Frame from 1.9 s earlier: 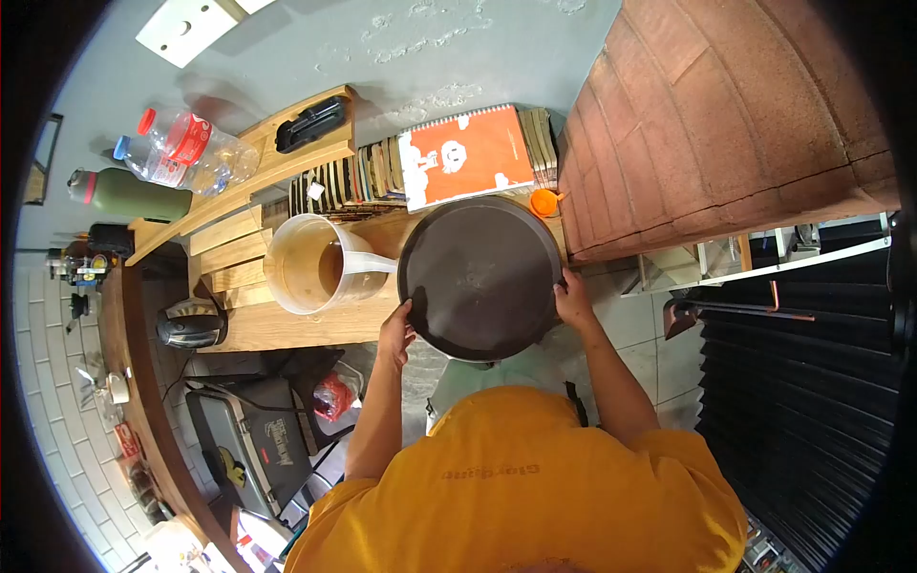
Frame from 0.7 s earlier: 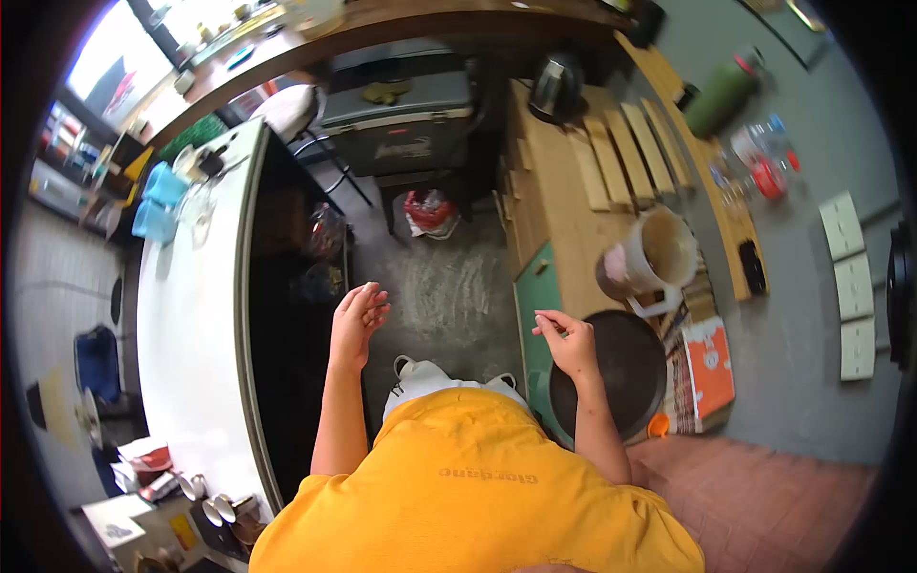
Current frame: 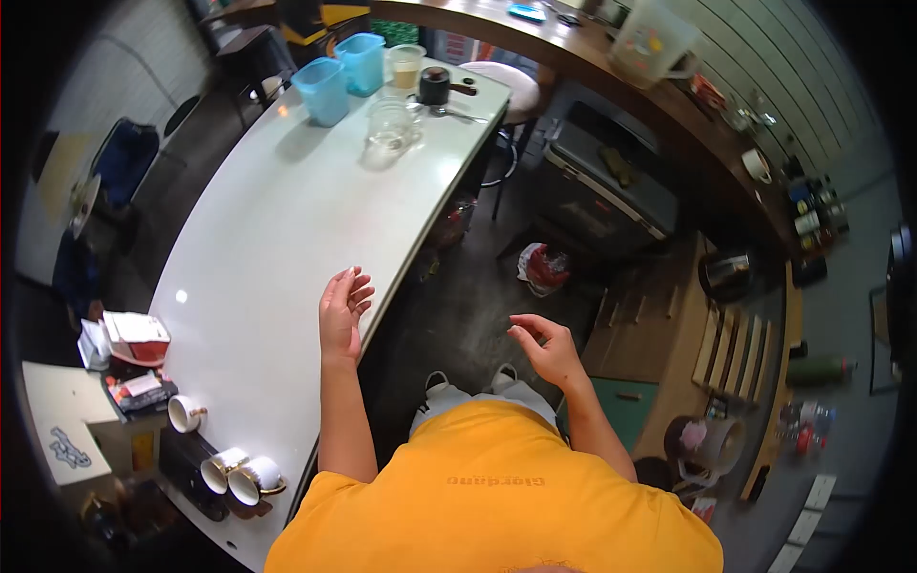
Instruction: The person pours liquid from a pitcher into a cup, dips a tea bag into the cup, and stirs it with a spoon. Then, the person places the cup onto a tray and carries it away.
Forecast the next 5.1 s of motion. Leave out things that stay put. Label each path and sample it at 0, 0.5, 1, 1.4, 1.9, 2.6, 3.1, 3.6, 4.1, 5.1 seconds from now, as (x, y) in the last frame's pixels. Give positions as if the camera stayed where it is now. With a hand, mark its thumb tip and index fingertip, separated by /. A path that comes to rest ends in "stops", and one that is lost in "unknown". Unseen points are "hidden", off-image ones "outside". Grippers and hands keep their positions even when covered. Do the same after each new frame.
white mug with gold handle: (254, 480) (254, 480) (254, 480) (254, 480) (253, 485) (405, 348) (611, 269) (575, 322) (612, 405) (678, 456)
left hand: (348, 274)/(359, 271) (363, 282)/(370, 281) (391, 350)/(392, 344) (297, 486)/(298, 488) (268, 479)/(275, 480) (428, 375)/(414, 364) (589, 298)/(582, 291) (538, 315)/(538, 328) (590, 396)/(580, 411) (667, 466)/(659, 468)
right hand: (518, 331)/(515, 320) (501, 239)/(493, 233) (480, 187)/(472, 186) (405, 250)/(398, 250) (317, 357)/(312, 352) (472, 324)/(442, 292) (603, 305)/(610, 244) (559, 355)/(595, 306) (590, 436)/(635, 404) (711, 475)/(696, 471)

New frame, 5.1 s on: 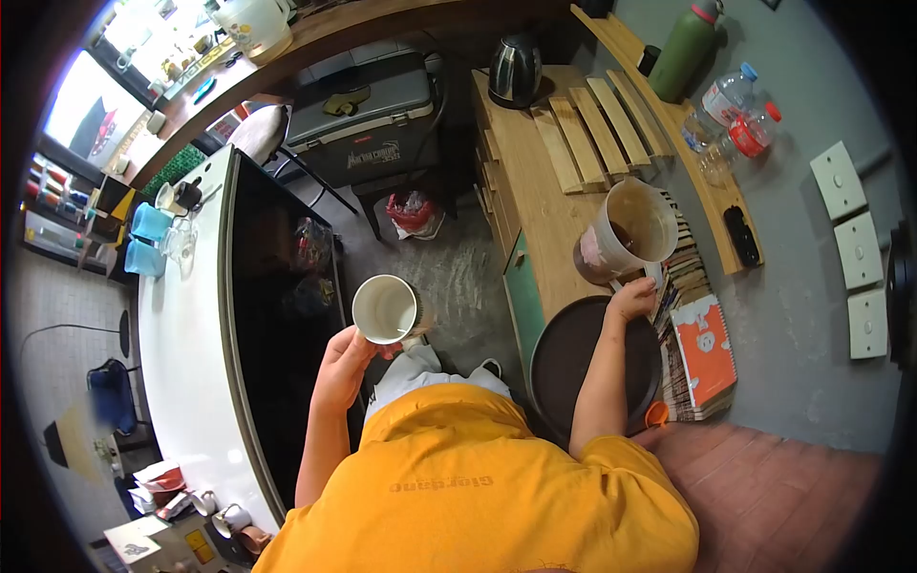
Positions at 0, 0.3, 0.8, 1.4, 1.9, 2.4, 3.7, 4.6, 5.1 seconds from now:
white mug with gold handle: (387, 309) (383, 249) (381, 106) (412, 71) (412, 85) (398, 91) (400, 100) (414, 104) (417, 105)
translucent plastic pitcher with pink print: (625, 233) (623, 224) (577, 138) (532, 74) (487, 56) (464, 60) (464, 70) (476, 71) (481, 76)
left hand: (361, 333)/(387, 336) (358, 271)/(380, 281) (363, 127)/(365, 143) (394, 99)/(394, 119) (397, 119)/(397, 141) (387, 126)/(388, 146) (392, 135)/(391, 156) (407, 139)/(406, 161) (413, 142)/(411, 163)
right hand: (652, 276)/(634, 284) (666, 262)/(646, 274) (698, 161)/(665, 195) (700, 18)/(688, 81) outside/(636, 45) outside/(586, 31) outside/(586, 40) outside/(598, 43) outside/(605, 49)

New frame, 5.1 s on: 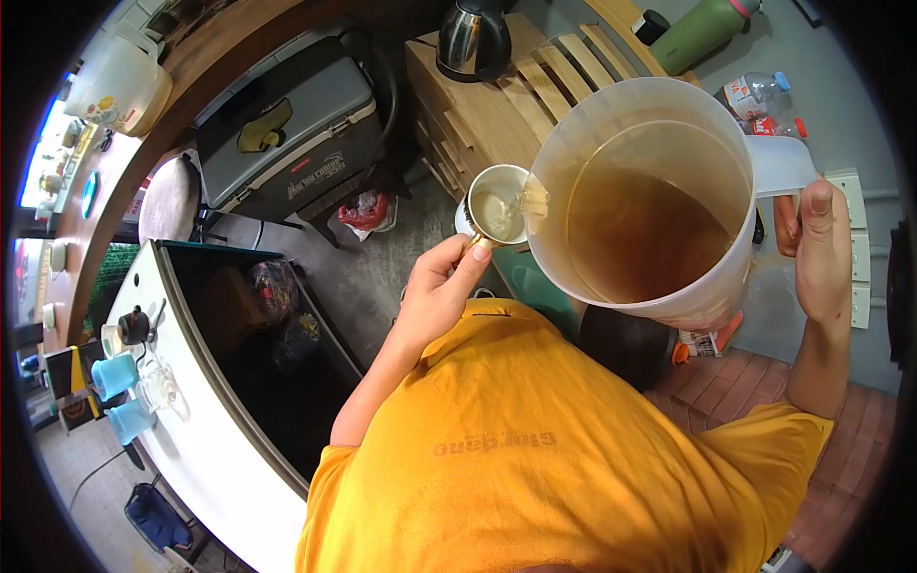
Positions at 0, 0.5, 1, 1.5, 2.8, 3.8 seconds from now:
white mug with gold handle: (499, 206) (501, 207) (501, 210) (505, 205) (528, 204) (527, 214)
translucent plastic pitcher with pink print: (643, 203) (646, 211) (647, 219) (652, 215) (670, 213) (671, 232)
left hand: (486, 248)/(481, 270) (488, 253)/(484, 275) (487, 255)/(486, 275) (489, 248)/(487, 270) (512, 245)/(499, 270) (514, 255)/(506, 278)
right hand: (820, 175)/(795, 230) (823, 187)/(796, 238) (826, 199)/(795, 246) (832, 196)/(802, 252) (833, 200)/(800, 244) (833, 225)/(802, 264)

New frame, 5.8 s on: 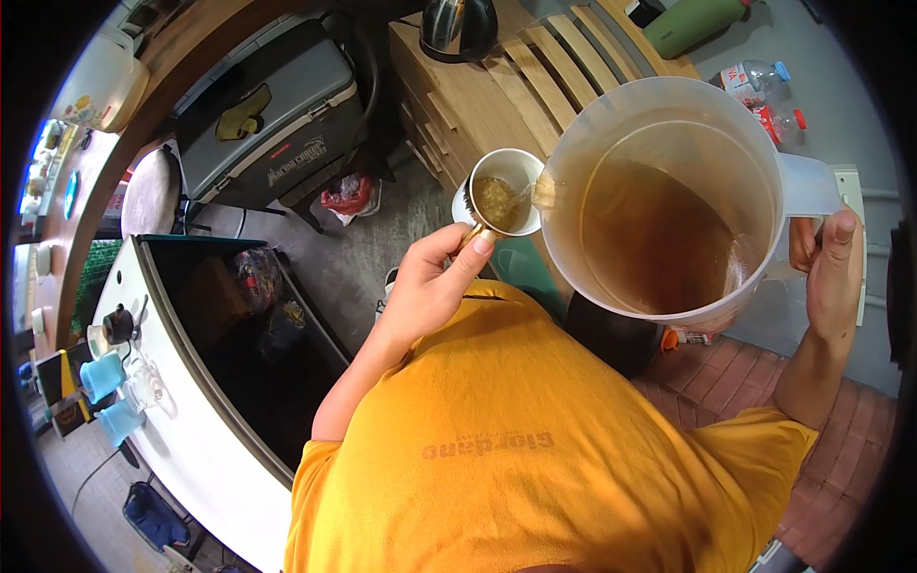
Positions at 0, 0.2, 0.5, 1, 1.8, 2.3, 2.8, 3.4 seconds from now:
white mug with gold handle: (502, 193) (501, 196) (502, 200) (500, 210) (489, 208) (493, 211) (496, 216) (501, 216)
translucent plastic pitcher with pink print: (663, 202) (664, 204) (665, 208) (661, 220) stops
left hand: (488, 240)/(482, 262) (488, 242)/(481, 264) (487, 245)/(480, 269) (487, 256)/(480, 276) (478, 259)/(473, 270) (477, 257)/(472, 269) (481, 258)/(477, 272) (486, 257)/(480, 276)
right hand: (848, 205)/(809, 245) (850, 208)/(810, 247) (849, 213)/(810, 251) (846, 225)/(806, 262) (845, 237)/(806, 269) (845, 230)/(806, 265) stops

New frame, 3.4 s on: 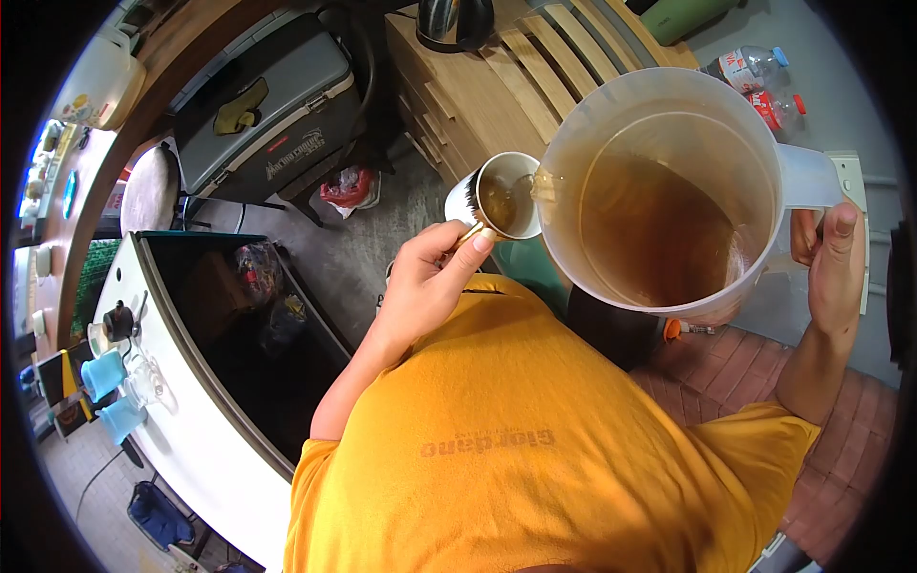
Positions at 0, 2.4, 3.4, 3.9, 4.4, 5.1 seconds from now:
white mug with gold handle: (499, 196) (504, 202) (503, 198) (505, 197) (502, 200) (476, 202)
translucent plastic pitcher with pink print: (661, 193) (662, 201) (660, 194) (662, 194) (659, 197) (638, 198)
left hand: (483, 238)/(478, 258) (485, 241)/(476, 268) (483, 235)/(477, 263) (485, 233)/(479, 262) (481, 238)/(479, 265) (457, 245)/(453, 269)

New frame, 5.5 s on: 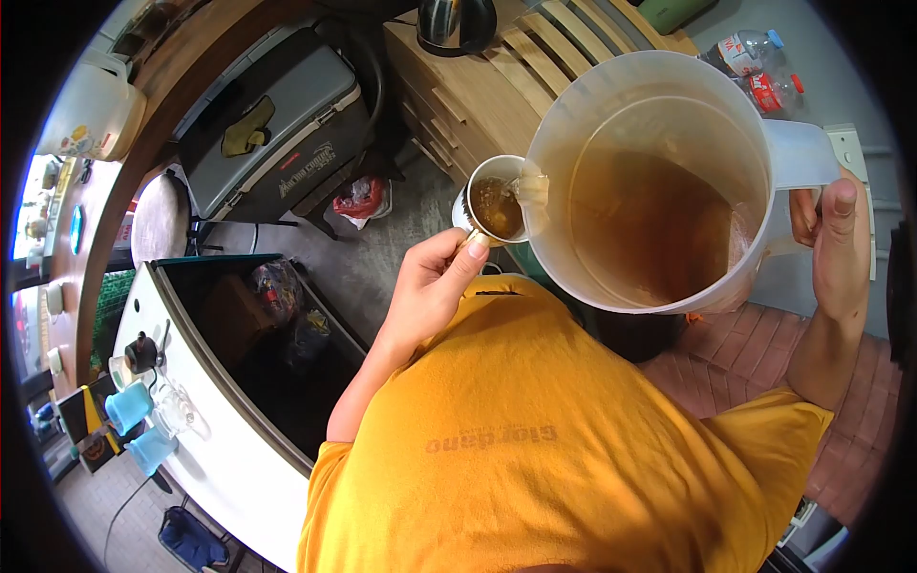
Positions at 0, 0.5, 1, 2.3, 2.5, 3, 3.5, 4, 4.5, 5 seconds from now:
white mug with gold handle: (497, 201) (488, 187) (520, 170) (558, 165) (542, 148) (346, 115) (212, 47) outside outside outside
translucent plastic pitcher with pink print: (651, 183) (646, 175) (673, 177) (625, 176) (626, 185) (635, 174) (635, 174) hidden hidden hidden
left hand: (484, 245)/(483, 264) (473, 230)/(472, 253) (492, 205)/(487, 234) (532, 203)/(537, 230) (514, 178)/(515, 217) (315, 154)/(340, 178) (179, 84)/(196, 97) outside outside outside
right hand: (842, 173)/(810, 215) (838, 159)/(808, 210) (836, 208)/(786, 224) (677, 223)/(660, 230) (680, 235)/(659, 229) (644, 155)/(665, 161) (441, 0)/(446, 1) outside outside unknown

